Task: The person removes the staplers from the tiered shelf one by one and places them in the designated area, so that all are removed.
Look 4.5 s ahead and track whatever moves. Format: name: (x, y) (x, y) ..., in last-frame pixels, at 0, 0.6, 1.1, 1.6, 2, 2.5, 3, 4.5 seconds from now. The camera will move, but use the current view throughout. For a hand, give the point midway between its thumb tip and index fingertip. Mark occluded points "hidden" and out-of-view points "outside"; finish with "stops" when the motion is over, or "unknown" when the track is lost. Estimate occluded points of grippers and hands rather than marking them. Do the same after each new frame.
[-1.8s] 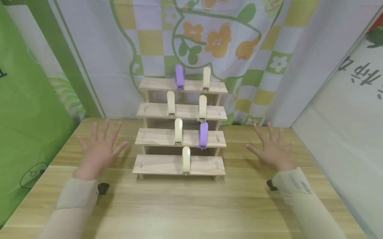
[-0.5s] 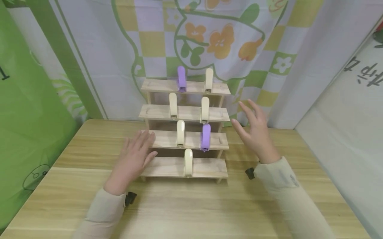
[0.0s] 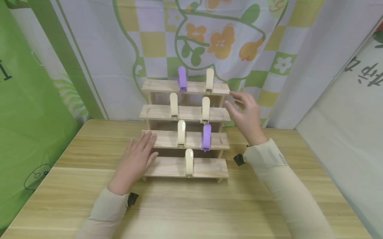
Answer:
cream stapler: (209, 80) (209, 80) (210, 79) (210, 80) (212, 80) (223, 86) (236, 95) (265, 124)
right hand: (229, 98) (217, 86) (212, 85) (211, 84) (214, 85) (224, 90) (237, 100) (267, 127)

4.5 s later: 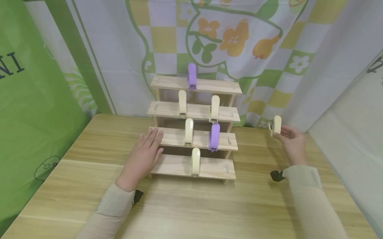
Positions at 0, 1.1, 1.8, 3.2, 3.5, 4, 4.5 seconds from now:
cream stapler: (276, 126) (274, 134) (275, 135) stops
right hand: (278, 129) (277, 136) (278, 137) (275, 122) (262, 115) (236, 104) (211, 93)

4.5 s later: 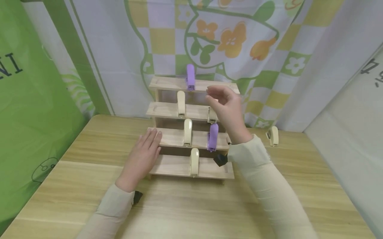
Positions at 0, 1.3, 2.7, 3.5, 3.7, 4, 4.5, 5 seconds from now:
purple stapler: (190, 76) (191, 76) (200, 73) (227, 88) (236, 91) (245, 97) (257, 110) (257, 121)
right hand: (209, 93) (195, 81) (202, 80) (229, 93) (236, 97) (246, 103) (257, 114) (259, 126)

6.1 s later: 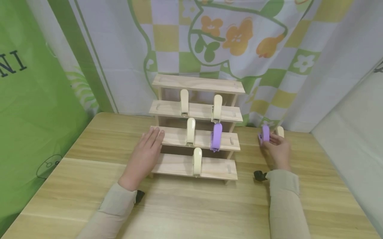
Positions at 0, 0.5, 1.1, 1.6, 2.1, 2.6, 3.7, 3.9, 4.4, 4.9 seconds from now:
right hand: (267, 139) (267, 140) (268, 139) (271, 136) (268, 124) (252, 121) (224, 113) (222, 111) stops

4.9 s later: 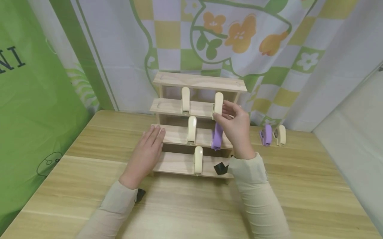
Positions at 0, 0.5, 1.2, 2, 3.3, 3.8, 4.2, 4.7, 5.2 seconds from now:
cream stapler: (218, 105) (217, 105) (221, 104) (246, 111) (253, 128) (250, 133) stops
right hand: (221, 108) (220, 107) (225, 107) (248, 114) (256, 130) (254, 133) (253, 135) (254, 135) (258, 123)

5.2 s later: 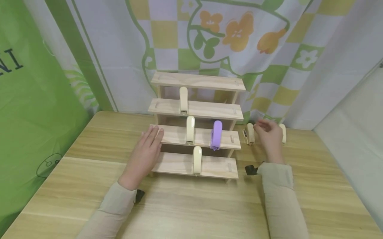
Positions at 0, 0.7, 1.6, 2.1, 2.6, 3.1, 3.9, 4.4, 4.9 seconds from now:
cream stapler: (184, 100) (184, 100) (184, 100) (184, 100) (183, 100) (183, 100) (184, 101) (194, 103) (214, 108)
right hand: (258, 122) (241, 116) (200, 108) (189, 105) (186, 104) (187, 105) (187, 106) (197, 108) (217, 115)

